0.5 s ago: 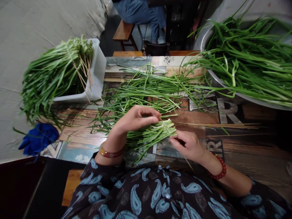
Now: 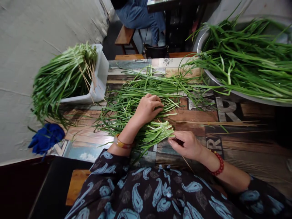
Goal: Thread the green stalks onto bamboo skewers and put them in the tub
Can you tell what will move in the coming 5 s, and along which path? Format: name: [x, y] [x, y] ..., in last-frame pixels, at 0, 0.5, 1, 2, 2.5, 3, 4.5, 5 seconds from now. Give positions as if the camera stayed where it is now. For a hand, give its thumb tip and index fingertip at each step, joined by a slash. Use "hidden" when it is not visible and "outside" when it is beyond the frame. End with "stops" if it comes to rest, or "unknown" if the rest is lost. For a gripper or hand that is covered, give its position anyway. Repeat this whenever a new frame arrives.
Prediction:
bamboo skewer of green stalks: [156, 133] [161, 126] [161, 126] [161, 126] [160, 127] [156, 121] [114, 171] [113, 183]
left hand: [163, 108]/[163, 108] [160, 109]/[160, 110] [163, 111]/[163, 113] [163, 112]/[163, 114] [164, 116]/[163, 119] [170, 115]/[167, 114] unknown
right hand: [170, 140]/[174, 146] [175, 131]/[173, 135] [175, 131]/[172, 134] [175, 131]/[172, 135] [174, 130]/[171, 134] [175, 123]/[171, 125] unknown

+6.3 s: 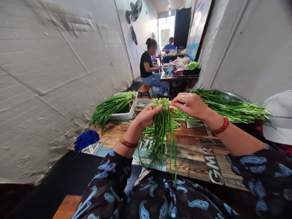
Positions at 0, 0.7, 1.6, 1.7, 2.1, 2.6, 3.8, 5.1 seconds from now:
bamboo skewer of green stalks: [162, 122] [163, 121] [163, 125] [163, 125] [165, 124] [165, 124] [186, 85] [162, 132]
left hand: [164, 105]/[171, 105] [163, 104]/[169, 105] [164, 107]/[172, 109] [163, 107]/[172, 109] [163, 106]/[173, 108] [166, 109]/[173, 109] [150, 115]/[150, 110] [168, 118]/[162, 124]
right hand: [172, 104]/[171, 106] [173, 103]/[172, 106] [174, 108]/[174, 113] [174, 108]/[174, 113] [176, 107]/[176, 111] [177, 106]/[177, 110] [216, 94]/[215, 96] [184, 143]/[182, 145]

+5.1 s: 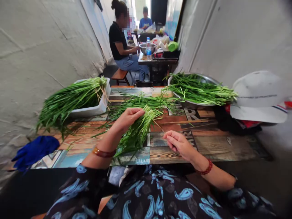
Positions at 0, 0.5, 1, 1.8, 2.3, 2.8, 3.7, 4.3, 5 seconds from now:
bamboo skewer of green stalks: [141, 128] [149, 120] [155, 124] [155, 130] [153, 131] [155, 129] [157, 125] stops
left hand: [147, 110]/[141, 118] [157, 110]/[148, 116] [163, 113]/[160, 122] [159, 117]/[160, 121] [147, 115]/[148, 116] [153, 108]/[150, 110] [157, 113]/[157, 117] stops
right hand: [166, 135]/[164, 138] [166, 127]/[162, 128] [167, 125]/[165, 131] [166, 132]/[166, 138] [166, 131]/[169, 138] [167, 130]/[166, 136] [167, 127]/[165, 132] stops

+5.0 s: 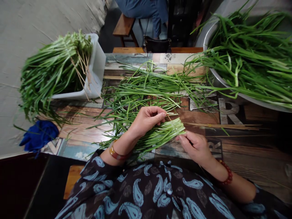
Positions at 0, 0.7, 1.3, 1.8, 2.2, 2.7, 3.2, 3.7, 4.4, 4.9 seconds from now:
bamboo skewer of green stalks: [165, 132] [165, 132] [165, 132] [165, 132] [164, 132] [163, 132] [162, 134] [158, 134] [159, 133] [164, 129]
left hand: [168, 115]/[167, 118] [169, 115]/[167, 118] [169, 114]/[167, 118] [170, 116]/[168, 118] [170, 117]/[168, 120] [170, 118]/[171, 121] [171, 121]/[168, 126] [157, 99]/[159, 99] [160, 99]/[160, 100] [170, 113]/[168, 115]

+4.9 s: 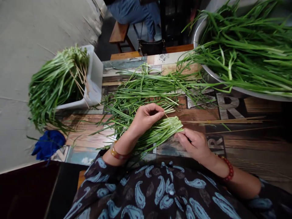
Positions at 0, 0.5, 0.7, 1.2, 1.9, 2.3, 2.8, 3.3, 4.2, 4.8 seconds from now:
bamboo skewer of green stalks: [162, 130] [164, 129] [164, 129] [164, 129] [164, 129] [164, 129] [164, 129] [163, 129] [157, 135] [91, 177]
left hand: [166, 114]/[164, 116] [165, 113]/[166, 117] [164, 112]/[164, 116] [164, 112]/[163, 115] [164, 113]/[163, 115] [164, 113]/[162, 116] [165, 114]/[164, 117] [165, 115]/[167, 115] [166, 129]/[169, 121] unknown

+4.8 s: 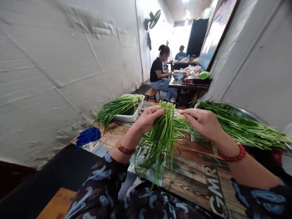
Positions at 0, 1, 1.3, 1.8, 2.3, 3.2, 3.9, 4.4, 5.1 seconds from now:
bamboo skewer of green stalks: [163, 127] [157, 134] [157, 134] [159, 139] [161, 141] [154, 109] [102, 84] [123, 104] [127, 100]
left hand: [167, 112]/[168, 113] [157, 111]/[161, 111] [149, 115]/[163, 115] [155, 121]/[167, 118] [158, 122]/[171, 122] [143, 137]/[146, 135] [131, 147]/[134, 145] [137, 146]/[141, 145] [137, 145]/[140, 143]
right hand: [185, 115]/[180, 115] [175, 120]/[174, 121] [176, 118]/[175, 121] [178, 125]/[176, 126] [174, 126]/[173, 129] [186, 98]/[184, 101] [124, 89]/[125, 93] [128, 104]/[130, 105] [153, 132]/[152, 130]

